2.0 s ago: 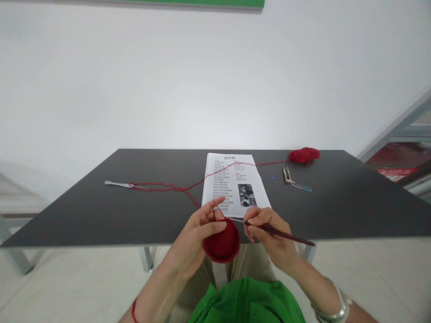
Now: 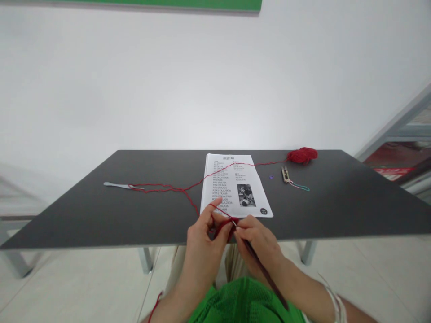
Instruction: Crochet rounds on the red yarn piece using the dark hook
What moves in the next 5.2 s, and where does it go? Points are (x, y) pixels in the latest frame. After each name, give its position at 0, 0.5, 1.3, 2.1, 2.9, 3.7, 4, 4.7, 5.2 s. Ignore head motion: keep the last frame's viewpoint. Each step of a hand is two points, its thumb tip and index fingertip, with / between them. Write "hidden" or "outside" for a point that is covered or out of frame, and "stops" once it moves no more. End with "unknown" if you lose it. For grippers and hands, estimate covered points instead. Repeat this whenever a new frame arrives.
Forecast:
round red crochet piece: (225, 230) (221, 227) (226, 239) (219, 246) (222, 238) (221, 231) (222, 233) (216, 240) (216, 248)
dark-handled crochet hook: (257, 260) (255, 255) (257, 249) (266, 216) (278, 235) (251, 259) (273, 226) (270, 228) (266, 213)
left hand: (230, 221)/(223, 200) (227, 216)/(220, 192) (233, 222)/(229, 200) (230, 232)/(233, 208) (230, 222)/(225, 201) (228, 218)/(222, 194) (227, 220)/(226, 196) (226, 222)/(225, 200) (231, 234)/(236, 213)
right hand: (237, 236)/(234, 242) (240, 240)/(233, 248) (239, 236)/(236, 242) (254, 223)/(258, 221) (250, 225)/(255, 232) (236, 241)/(230, 249) (246, 223)/(254, 228) (246, 227)/(248, 228) (255, 220)/(259, 218)

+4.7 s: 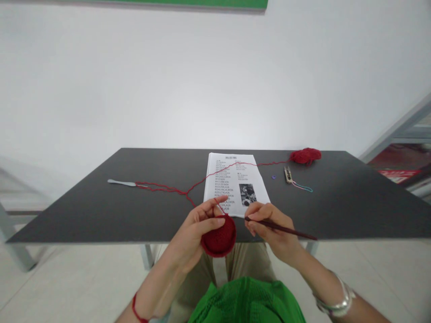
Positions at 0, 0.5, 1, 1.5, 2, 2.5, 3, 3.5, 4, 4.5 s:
round red crochet piece: (219, 238) (219, 245) (226, 239) (229, 237) (227, 229) (225, 233) (229, 237) (221, 241) (228, 236) (226, 240)
dark-handled crochet hook: (273, 227) (269, 212) (277, 222) (263, 255) (265, 258) (286, 240) (257, 269) (281, 225) (264, 214) (278, 224)
left hand: (229, 220)/(228, 198) (234, 232)/(239, 212) (235, 224)/(232, 204) (238, 223)/(233, 203) (234, 219)/(229, 197) (229, 223)/(234, 204) (238, 222)/(230, 196) (233, 226)/(235, 202) (234, 222)/(231, 199) (234, 222)/(230, 201)
right hand: (248, 225)/(251, 227) (259, 218)/(263, 217) (253, 222)/(260, 225) (243, 234)/(241, 244) (247, 236)/(244, 249) (258, 231)/(263, 243) (242, 233)/(240, 238) (259, 228)/(262, 230) (254, 215)/(257, 216) (258, 224)/(262, 224)

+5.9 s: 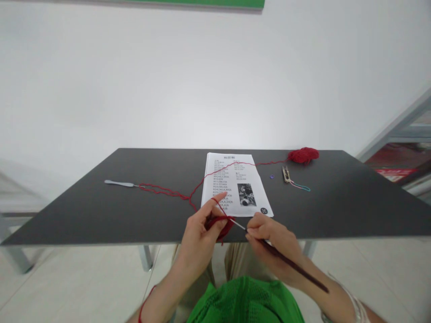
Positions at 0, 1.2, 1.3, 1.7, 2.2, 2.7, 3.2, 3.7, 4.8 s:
round red crochet piece: (222, 229) (216, 245) (215, 246) (214, 249) (224, 238) (223, 235) (224, 234) (225, 237) (228, 236)
dark-handled crochet hook: (279, 255) (276, 225) (278, 226) (271, 217) (267, 217) (277, 229) (273, 249) (258, 252) (261, 220)
left hand: (227, 220)/(228, 196) (229, 230)/(233, 206) (228, 231)/(233, 207) (229, 238)/(238, 216) (233, 224)/(229, 205) (229, 220)/(228, 203) (226, 223)/(228, 207) (235, 224)/(227, 198) (232, 224)/(229, 199)
right hand: (252, 232)/(254, 247) (255, 229)/(258, 231) (255, 231)/(259, 232) (259, 226)/(262, 222) (251, 215)/(255, 219) (251, 223)/(255, 228) (245, 232)/(246, 241) (241, 233)/(235, 243) (248, 221)/(253, 225)

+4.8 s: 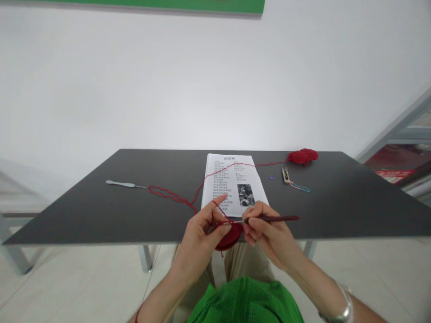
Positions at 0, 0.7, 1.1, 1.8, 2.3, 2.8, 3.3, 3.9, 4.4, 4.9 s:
round red crochet piece: (228, 236) (219, 241) (217, 246) (215, 245) (223, 237) (221, 236) (222, 231) (218, 228) (225, 234) (219, 239)
dark-handled crochet hook: (260, 220) (274, 230) (280, 230) (270, 216) (265, 217) (276, 231) (256, 251) (272, 259) (251, 262) (275, 228)
left hand: (232, 224)/(229, 199) (228, 224)/(228, 200) (229, 230)/(232, 205) (229, 234)/(236, 211) (233, 223)/(229, 203) (228, 221)/(225, 204) (230, 224)/(229, 206) (223, 219)/(224, 197) (237, 220)/(228, 198) (230, 223)/(229, 200)
right hand: (248, 221)/(253, 225) (253, 228)/(254, 230) (255, 232)/(259, 237) (259, 224)/(263, 220) (251, 216)/(255, 218) (251, 226)/(255, 229) (238, 231)/(235, 241) (247, 238)/(245, 250) (237, 236)/(234, 240) (254, 229)/(256, 230)

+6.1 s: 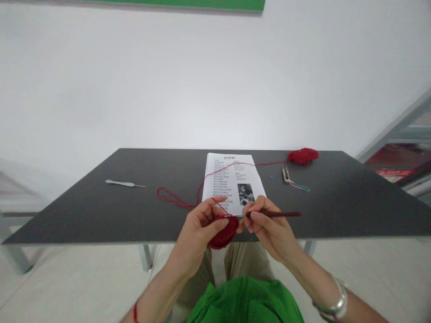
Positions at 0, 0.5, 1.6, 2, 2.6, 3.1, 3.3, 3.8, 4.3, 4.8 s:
round red crochet piece: (223, 233) (221, 233) (221, 227) (226, 235) (219, 236) (217, 245) (219, 239) (225, 232) (223, 232) (225, 239)
dark-handled crochet hook: (266, 214) (279, 235) (275, 251) (261, 226) (275, 228) (281, 225) (271, 215) (270, 216) (285, 240) (258, 252)
left hand: (232, 218)/(227, 201) (229, 218)/(226, 201) (226, 219)/(229, 216) (237, 222)/(230, 197) (230, 222)/(229, 197) (228, 236)/(237, 213) (232, 231)/(237, 209) (234, 219)/(230, 201) (230, 218)/(228, 200) (237, 224)/(231, 201)
right hand: (252, 214)/(255, 216) (249, 226)/(254, 230) (250, 233)/(250, 245) (246, 222)/(249, 226) (251, 228)/(253, 229) (260, 234)/(264, 231) (259, 219)/(264, 218) (254, 215)/(259, 218) (253, 227)/(259, 233) (239, 234)/(233, 243)

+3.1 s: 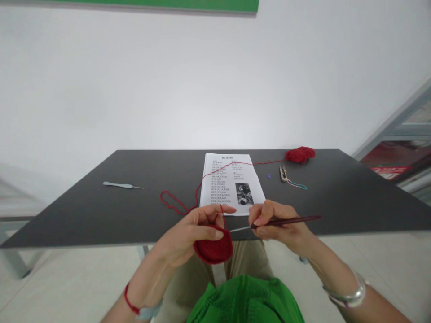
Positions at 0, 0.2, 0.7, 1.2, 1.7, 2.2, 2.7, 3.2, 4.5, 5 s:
round red crochet piece: (213, 245) (216, 239) (222, 232) (220, 232) (223, 238) (219, 225) (226, 231) (216, 236) (222, 233) (221, 230)
dark-handled crochet hook: (276, 223) (266, 214) (266, 215) (280, 238) (254, 251) (269, 251) (249, 256) (274, 228) (271, 221) (279, 237)
left hand: (225, 236)/(234, 212) (228, 230)/(234, 209) (230, 219)/(226, 201) (226, 217)/(225, 200) (234, 224)/(228, 201) (224, 218)/(226, 194) (237, 219)/(229, 194) (226, 223)/(227, 197) (228, 221)/(226, 203) (226, 217)/(223, 203)
right hand: (256, 232)/(260, 230) (255, 218)/(260, 217) (250, 215)/(255, 217) (249, 226)/(255, 232) (236, 233)/(230, 242) (246, 232)/(246, 246) (237, 230)/(235, 235) (250, 227)/(253, 229) (252, 221)/(257, 223) (252, 225)/(253, 231)

